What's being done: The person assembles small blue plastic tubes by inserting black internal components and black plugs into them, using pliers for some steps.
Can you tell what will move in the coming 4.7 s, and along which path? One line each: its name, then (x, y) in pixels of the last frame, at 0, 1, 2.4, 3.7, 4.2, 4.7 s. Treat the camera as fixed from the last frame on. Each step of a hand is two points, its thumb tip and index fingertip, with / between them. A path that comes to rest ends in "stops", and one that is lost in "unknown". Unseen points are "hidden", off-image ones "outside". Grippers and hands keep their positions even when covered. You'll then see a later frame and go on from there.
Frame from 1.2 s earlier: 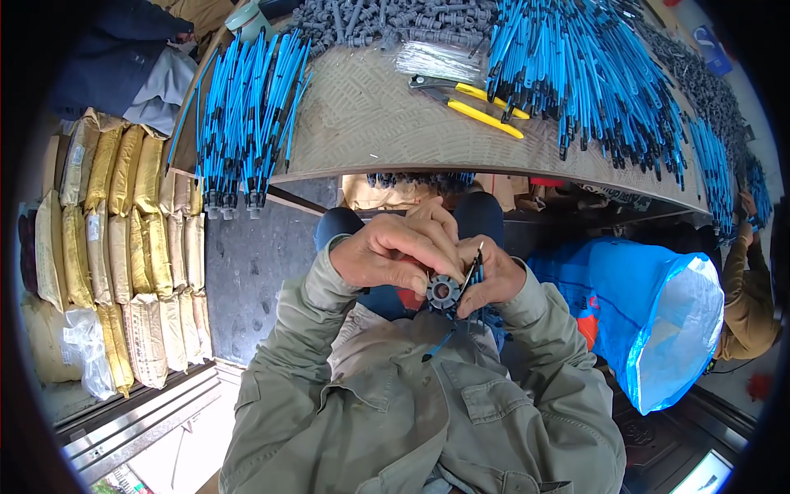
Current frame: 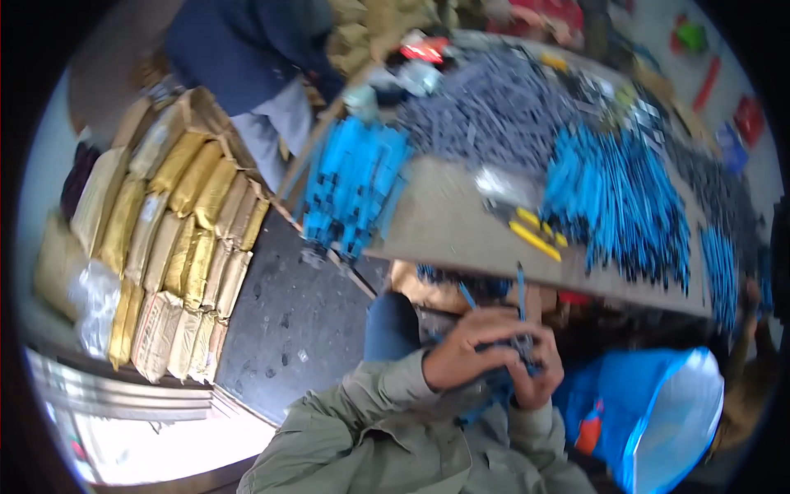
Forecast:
blue rib bundle with gray hub: (512, 356) (499, 327) (479, 323) (476, 336) (478, 339) (486, 343)
left hand: (515, 359)/(530, 329) (482, 320)/(488, 300) (460, 315)/(460, 292) (466, 333)/(463, 311) (465, 334)/(463, 309) (494, 343)/(484, 327)
right hand: (505, 357)/(522, 359) (503, 328)/(510, 309) (483, 338)/(494, 310) (488, 357)/(488, 332) (483, 346)/(480, 330) (492, 361)/(489, 349)

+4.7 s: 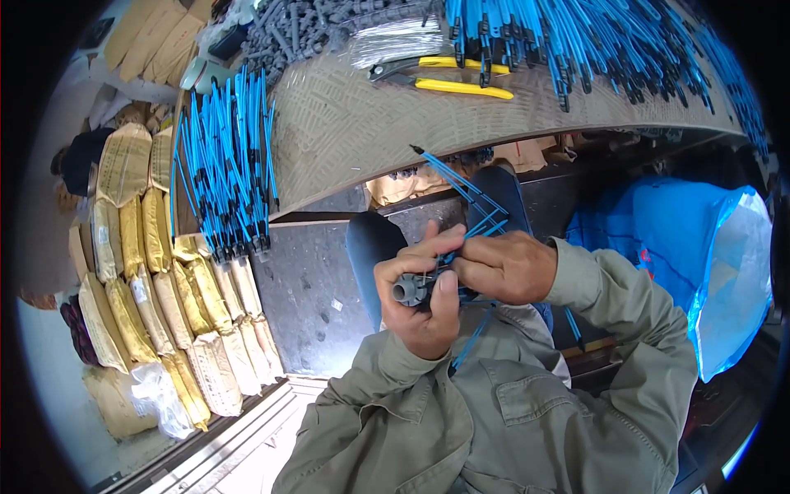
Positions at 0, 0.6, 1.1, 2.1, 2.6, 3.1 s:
blue rib bundle with gray hub: (447, 272) (464, 281) (361, 299) (319, 339) (321, 355) (305, 332)
yellow-handled pliers: (439, 75) (439, 75) (439, 75) (439, 75) (423, 83) (410, 99)
left hand: (449, 279)/(424, 261) (440, 269)/(415, 268) (327, 290)/(312, 295) (302, 324)/(286, 321) (271, 369)/(265, 372) (265, 339)/(259, 340)
right hand: (474, 281)/(461, 271) (477, 256)/(472, 245) (417, 189)/(423, 180) (432, 75)/(439, 59) (430, 103)/(431, 81) (430, 118)/(427, 95)

